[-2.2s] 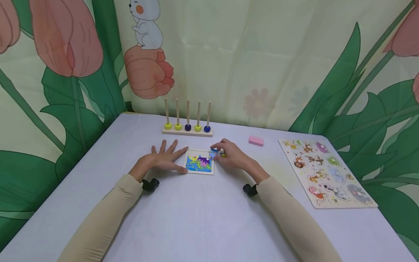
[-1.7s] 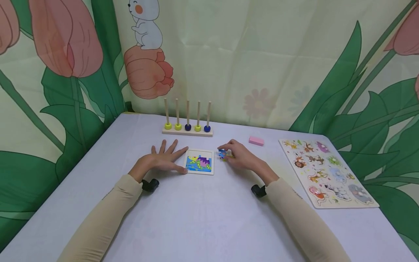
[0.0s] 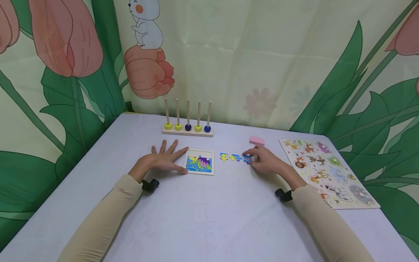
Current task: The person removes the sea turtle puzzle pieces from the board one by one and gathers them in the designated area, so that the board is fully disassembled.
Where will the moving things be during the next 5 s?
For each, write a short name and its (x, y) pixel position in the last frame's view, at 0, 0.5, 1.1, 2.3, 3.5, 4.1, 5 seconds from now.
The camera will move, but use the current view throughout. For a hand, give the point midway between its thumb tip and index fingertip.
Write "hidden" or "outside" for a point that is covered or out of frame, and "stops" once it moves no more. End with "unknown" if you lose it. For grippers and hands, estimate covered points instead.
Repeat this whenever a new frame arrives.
right hand: (249, 159) (250, 159) (249, 159) (204, 158) (195, 159) (195, 159) (192, 161)

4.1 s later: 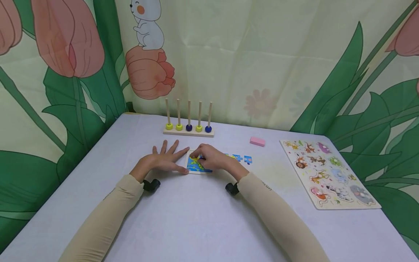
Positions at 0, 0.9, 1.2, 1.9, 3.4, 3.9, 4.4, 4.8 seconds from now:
yellow and blue puzzle piece: (192, 161) (193, 160) (194, 159) (197, 159) (225, 165) stops
right hand: (196, 159) (193, 161) (193, 161) (196, 160) (227, 167) stops

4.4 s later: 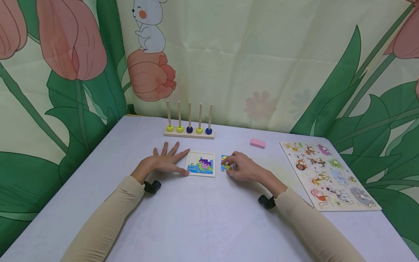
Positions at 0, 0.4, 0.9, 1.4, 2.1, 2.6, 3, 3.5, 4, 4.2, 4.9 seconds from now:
right hand: (227, 169) (227, 170) (225, 168) (210, 163) (204, 161) stops

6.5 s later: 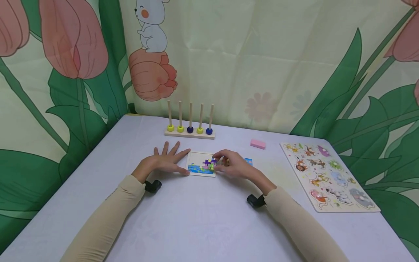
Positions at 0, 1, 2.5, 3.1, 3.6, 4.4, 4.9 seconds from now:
purple and yellow-green center puzzle piece: (213, 164) (237, 167) (237, 167) hidden hidden hidden hidden
right hand: (215, 164) (241, 169) (240, 169) (224, 168) (209, 165) stops

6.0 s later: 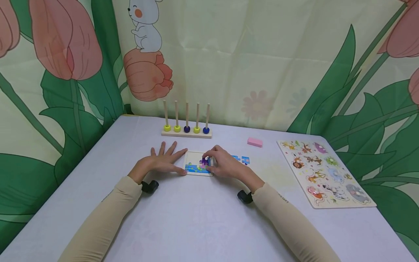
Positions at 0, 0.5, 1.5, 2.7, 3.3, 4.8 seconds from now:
purple and blue puzzle piece: (205, 162) (205, 162) (215, 161) (243, 166) stops
right hand: (206, 164) (206, 164) (216, 164) (245, 168) stops

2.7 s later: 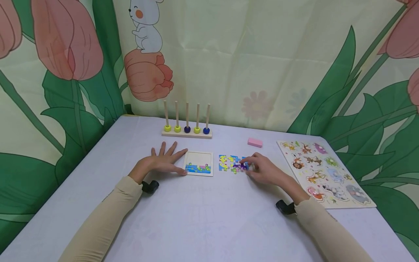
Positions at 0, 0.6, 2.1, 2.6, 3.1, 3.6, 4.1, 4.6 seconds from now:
right hand: (245, 169) (247, 170) (248, 170) (235, 168) (213, 167) (197, 167) (192, 167) (192, 167)

